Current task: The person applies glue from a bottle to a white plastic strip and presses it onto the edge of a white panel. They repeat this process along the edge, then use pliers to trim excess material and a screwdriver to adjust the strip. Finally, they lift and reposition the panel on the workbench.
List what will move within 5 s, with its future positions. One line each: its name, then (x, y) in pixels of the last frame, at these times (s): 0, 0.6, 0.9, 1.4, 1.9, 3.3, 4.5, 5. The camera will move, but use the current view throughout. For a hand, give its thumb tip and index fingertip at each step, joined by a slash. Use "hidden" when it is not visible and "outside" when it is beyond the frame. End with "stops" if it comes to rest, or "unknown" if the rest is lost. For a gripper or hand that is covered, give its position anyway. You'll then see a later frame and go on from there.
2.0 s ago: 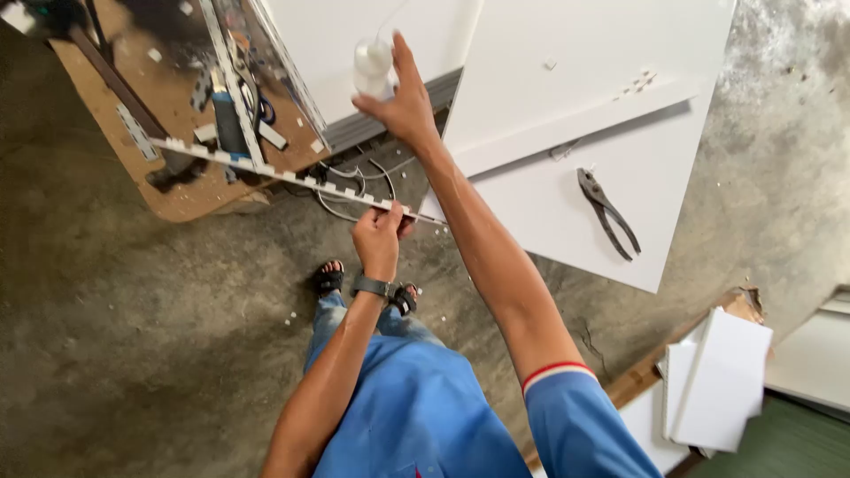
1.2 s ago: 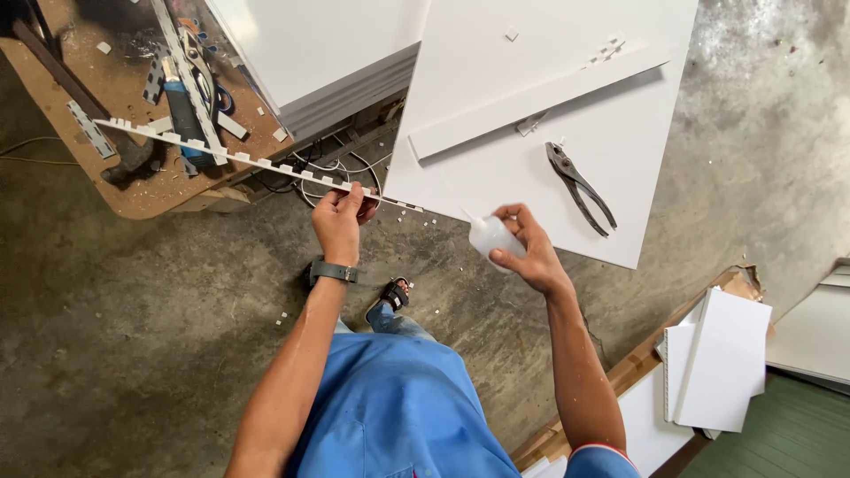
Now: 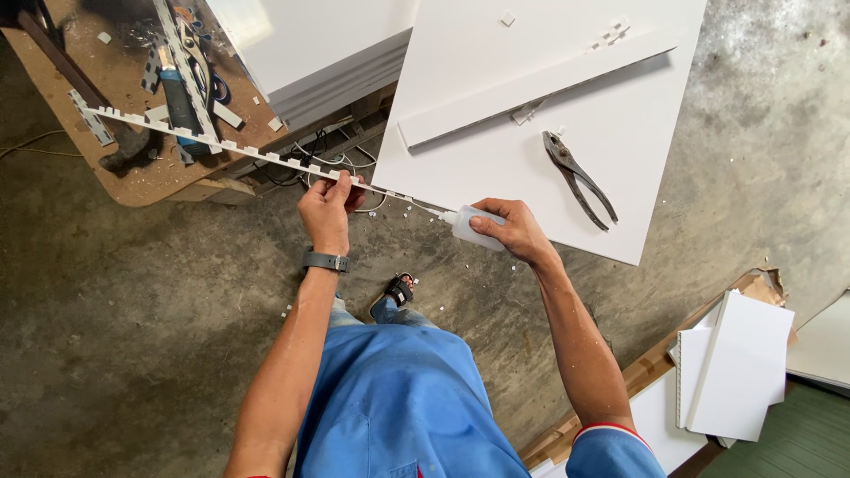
translucent glue bottle with thin nozzle: (477, 227) (476, 223) (476, 223) (475, 223) (479, 225) (495, 235) (317, 33) (317, 17)
right hand: (470, 223)/(470, 215) (469, 219)/(471, 214) (468, 219)/(470, 214) (467, 219)/(469, 213) (472, 220)/(471, 214) (486, 229)/(484, 222) (307, 42)/(332, 24) (418, 185)/(438, 139)

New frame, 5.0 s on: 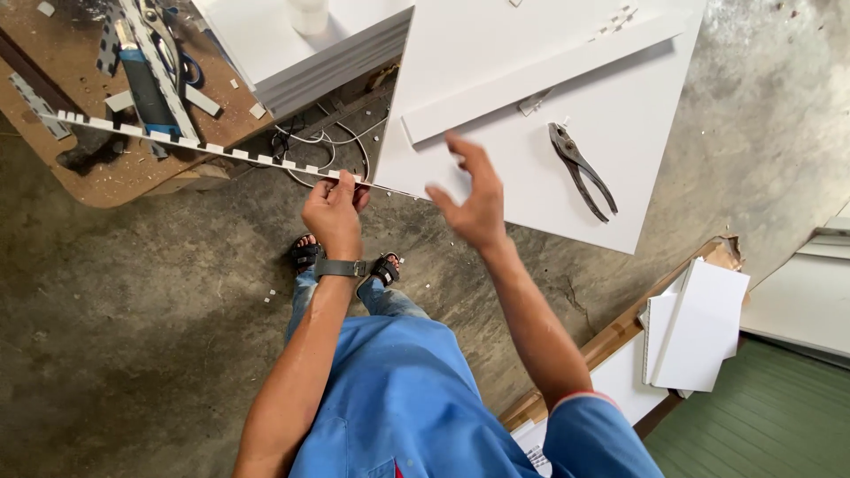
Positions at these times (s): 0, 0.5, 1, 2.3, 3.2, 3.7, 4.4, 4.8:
long notched white plastic strip: (234, 154) (243, 162) (248, 141) (241, 127) (236, 129) (235, 128) (252, 123) (277, 137)
left hand: (345, 171)/(352, 176) (344, 170)/(349, 176) (350, 163)/(355, 171) (373, 179)/(392, 134) (379, 183)/(389, 134) (395, 179)/(395, 138) (410, 169)/(406, 136) (409, 178)/(409, 141)
right hand: (430, 186)/(451, 138) (411, 200)/(431, 178) (413, 190)/(435, 177) (410, 182)/(431, 170) (417, 182)/(429, 171) (417, 181)/(429, 169) (463, 156)/(465, 140) (384, 53)/outside

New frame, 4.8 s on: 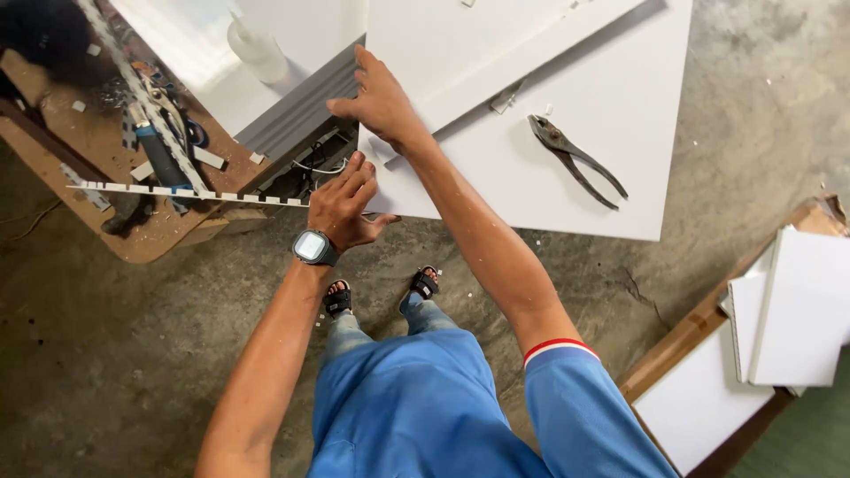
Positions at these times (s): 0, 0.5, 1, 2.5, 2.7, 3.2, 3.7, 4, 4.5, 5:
translucent glue bottle with thin nozzle: (258, 52) (258, 52) (258, 52) (534, 273) (506, 274) (534, 266) (533, 265) (539, 250) (540, 219) (529, 165)
long notched white plastic strip: (246, 199) (260, 206) (264, 207) (283, 207) (286, 202) (292, 213) (301, 203) stops
left hand: (384, 214)/(373, 180) (365, 217)/(372, 185) (378, 222)/(396, 194) (414, 224)/(414, 191) (422, 223)/(414, 190) (413, 219)/(418, 186) (412, 218)/(419, 186) (409, 217)/(416, 188) (409, 217)/(415, 187) (402, 215)/(414, 190)
right hand: (334, 105)/(359, 45) (302, 115)/(340, 39) (300, 109)/(340, 33) (513, 281)/(528, 256) (485, 290)/(502, 261) (519, 283)/(539, 248) (518, 279)/(528, 246) (527, 264)/(532, 229) (531, 235)/(547, 200) (510, 181)/(545, 146)

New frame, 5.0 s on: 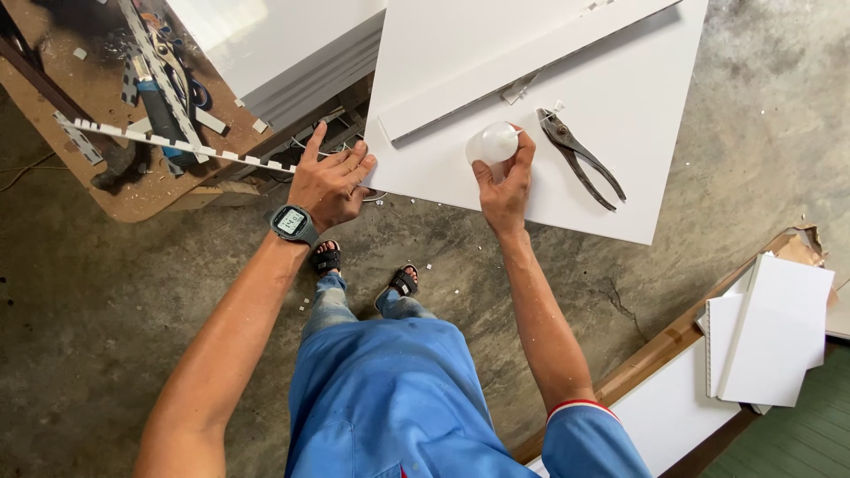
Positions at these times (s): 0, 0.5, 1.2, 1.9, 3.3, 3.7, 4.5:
translucent glue bottle with thin nozzle: (493, 146) (489, 143) (489, 143) (489, 143) (505, 155) (487, 226) (479, 260)
long notched white plastic strip: (242, 159) (226, 152) (208, 149) (200, 140) (246, 153) (246, 153) (224, 165)
left hand: (358, 184)/(372, 159) (356, 184)/(366, 153) (359, 186)/(367, 149) (378, 186)/(373, 149) (346, 176)/(335, 153) (329, 198)/(342, 191) (320, 191)/(337, 190)
right hand: (472, 161)/(511, 128) (385, 188)/(413, 166) (396, 185)/(413, 165) (402, 187)/(412, 167) (481, 160)/(526, 138) (496, 240)/(491, 204) (483, 262)/(502, 249)

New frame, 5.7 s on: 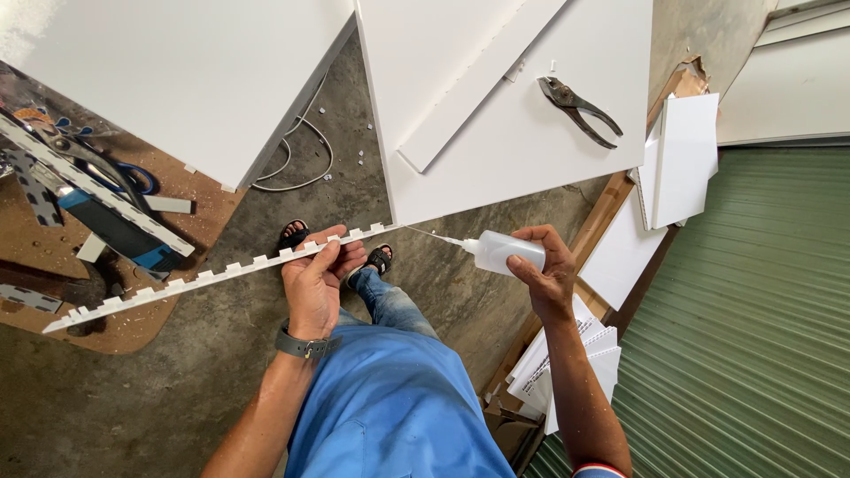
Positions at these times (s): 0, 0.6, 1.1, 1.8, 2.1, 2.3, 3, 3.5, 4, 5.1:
translucent glue bottle with thin nozzle: (507, 254) (506, 253) (507, 254) (506, 254) (506, 253) (506, 253) (507, 254) (508, 257) (510, 259) (527, 258)
long notched white plastic strip: (239, 271) (241, 279) (241, 280) (242, 279) (242, 282) (244, 283) (242, 280) (231, 264) (227, 246) (248, 179)
left hand: (331, 241)/(340, 229) (332, 243)/(339, 229) (332, 246)/(340, 232) (331, 246)/(338, 232) (333, 247)/(339, 233) (333, 247)/(339, 233) (332, 246)/(338, 232) (328, 238)/(336, 225) (353, 233)/(345, 223) (357, 159)/(369, 116)
right hand: (512, 259)/(517, 238) (511, 257)/(517, 237) (510, 258)/(517, 239) (509, 257)/(517, 239) (510, 257)/(518, 239) (509, 257)/(517, 240) (509, 256)/(518, 240) (513, 259)/(520, 241) (523, 277)/(524, 243) (518, 272)/(536, 234)

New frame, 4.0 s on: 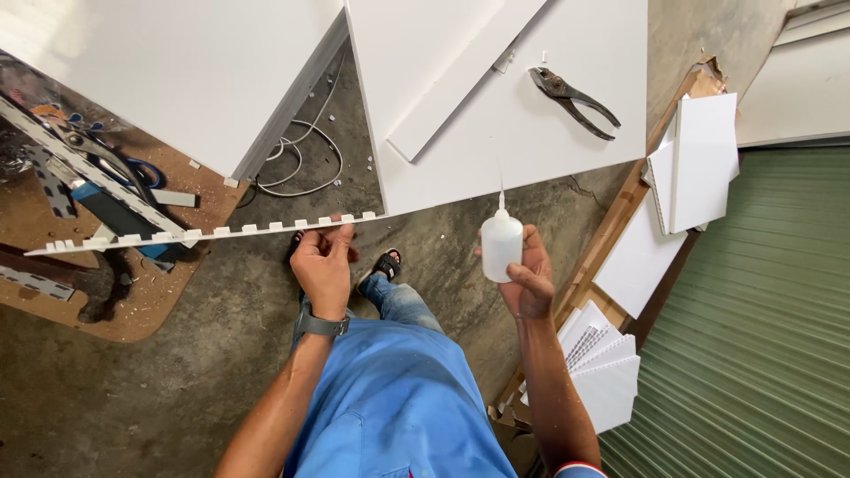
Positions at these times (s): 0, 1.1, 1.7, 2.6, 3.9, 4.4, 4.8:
translucent glue bottle with thin nozzle: (502, 247) (523, 249) (525, 256) outside outside stops
long notched white plastic strip: (223, 234) (238, 168) (239, 162) (162, 140) (158, 134) (159, 121) (156, 129)
left hand: (348, 225)/(341, 217) (351, 154)/(361, 111) (322, 147)/(327, 109) (327, 124)/(334, 95) (323, 140)/(331, 110) (329, 124)/(334, 92) (313, 115)/(330, 96)
right hand: (515, 265)/(517, 232) (514, 263)/(533, 225) (513, 264)/(526, 235) (191, 9)/outside (338, 133)/(383, 84) (345, 115)/(386, 70) (338, 122)/(383, 80)

